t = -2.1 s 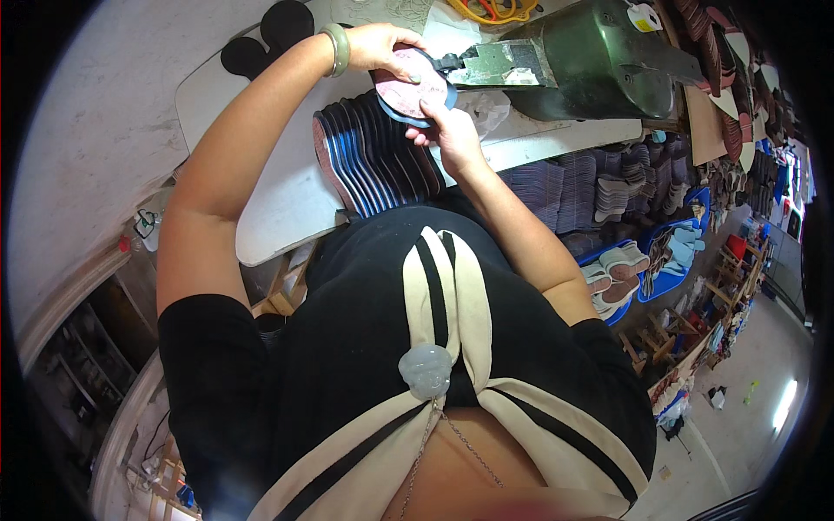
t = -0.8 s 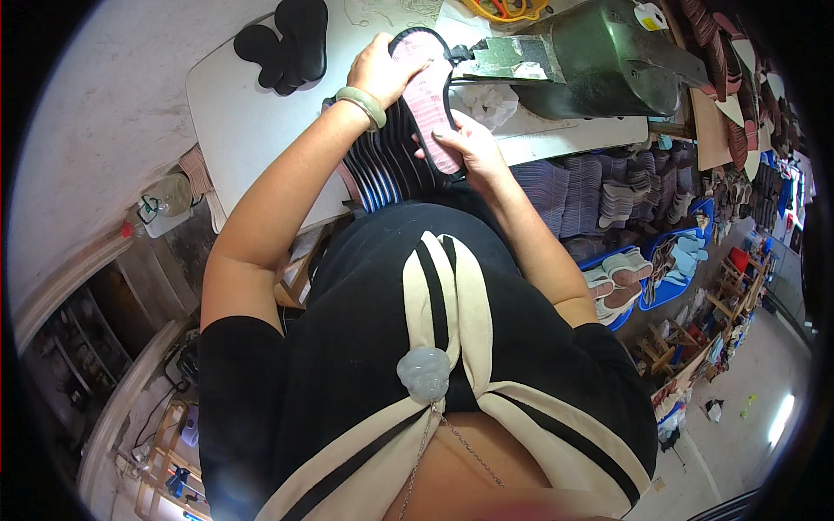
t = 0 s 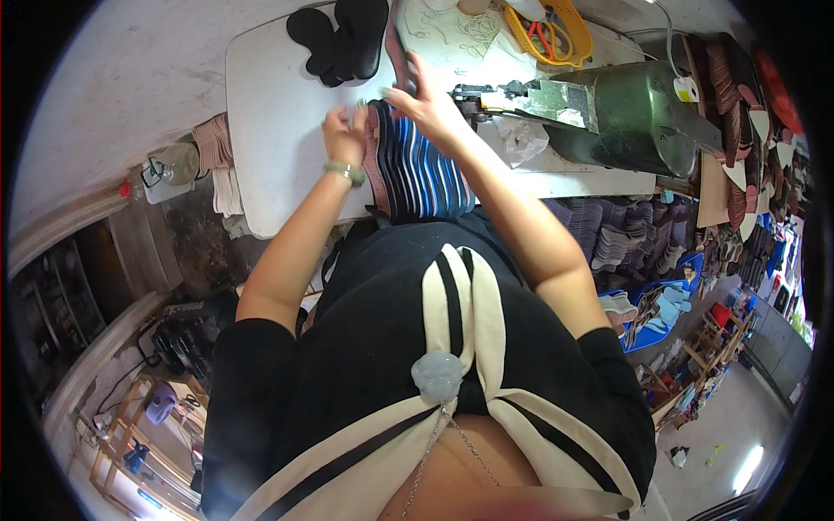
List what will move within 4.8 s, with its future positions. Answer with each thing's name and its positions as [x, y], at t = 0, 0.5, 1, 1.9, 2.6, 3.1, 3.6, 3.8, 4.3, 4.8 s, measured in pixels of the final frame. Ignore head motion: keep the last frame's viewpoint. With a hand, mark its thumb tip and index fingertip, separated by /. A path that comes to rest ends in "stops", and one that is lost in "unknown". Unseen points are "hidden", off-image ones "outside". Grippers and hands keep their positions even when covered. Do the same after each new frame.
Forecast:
pink and black shoe sole: [396, 52] [360, 28] stops
pink and black shoe sole: [373, 156] [397, 149] [455, 125] [489, 87] [435, 100] [477, 158] [491, 124] [485, 106] [476, 92] [456, 88]
left hand: [364, 109]/[341, 109] [375, 140]/[370, 129] [444, 111]/[452, 105] [517, 64]/[510, 43] [480, 85]/[483, 72] [489, 94]/[476, 77] [478, 57]/[455, 41] [477, 39]/[460, 26] [469, 43]/[457, 12] [467, 86]/[474, 69]
right hand: [388, 94]/[410, 60] [409, 147]/[408, 135] [447, 159]/[475, 110] [489, 120]/[475, 124] [494, 111]/[479, 121] [486, 193]/[465, 184] [473, 180]/[455, 180] [468, 162]/[451, 163] [474, 127]/[457, 131] [488, 106]/[473, 121]

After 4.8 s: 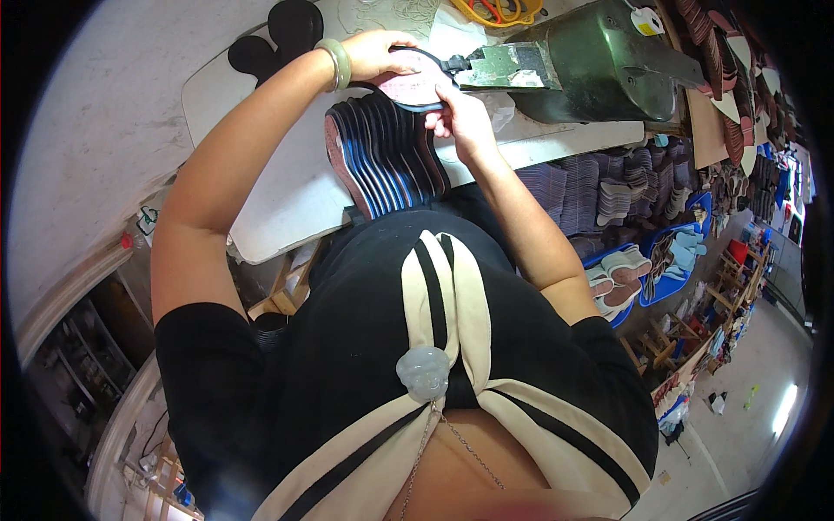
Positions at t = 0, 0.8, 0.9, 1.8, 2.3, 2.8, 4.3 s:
pink and black shoe sole: [397, 79] [424, 116] [427, 111] [312, 55] [284, 46] stops
pink and black shoe sole: [338, 159] [338, 159] [338, 159] [338, 159] [356, 148] [373, 112] [377, 93]
left hand: [413, 73]/[419, 54] [422, 79]/[397, 60] [422, 73]/[391, 58] [335, 143]/[311, 148] [349, 152]/[352, 145] [393, 109]/[399, 95] [425, 71]/[430, 54]
right hand: [439, 89]/[428, 107] [423, 147]/[415, 131] [430, 143]/[421, 127] [321, 102]/[334, 66] [375, 154]/[379, 144] [399, 161]/[413, 104] [444, 85]/[435, 101]

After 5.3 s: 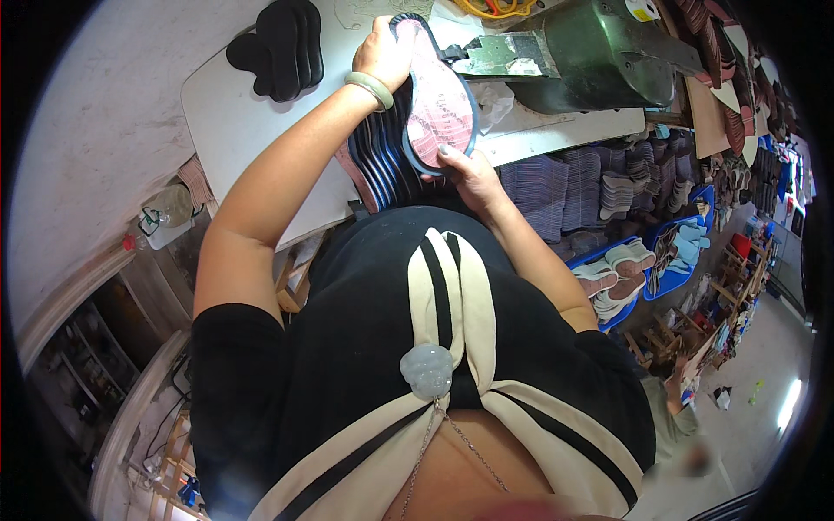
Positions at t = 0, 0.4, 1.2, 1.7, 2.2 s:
pink and black shoe sole: [433, 96] [414, 74] [405, 72] [395, 113] [426, 95]
left hand: [416, 31]/[392, 23] [384, 14]/[364, 9] [408, 62]/[415, 44] [411, 72]/[395, 51] [417, 54]/[385, 46]
right hand: [441, 150]/[427, 145] [429, 118]/[417, 121] [429, 85]/[419, 96] [441, 76]/[431, 91] [442, 129]/[430, 118]

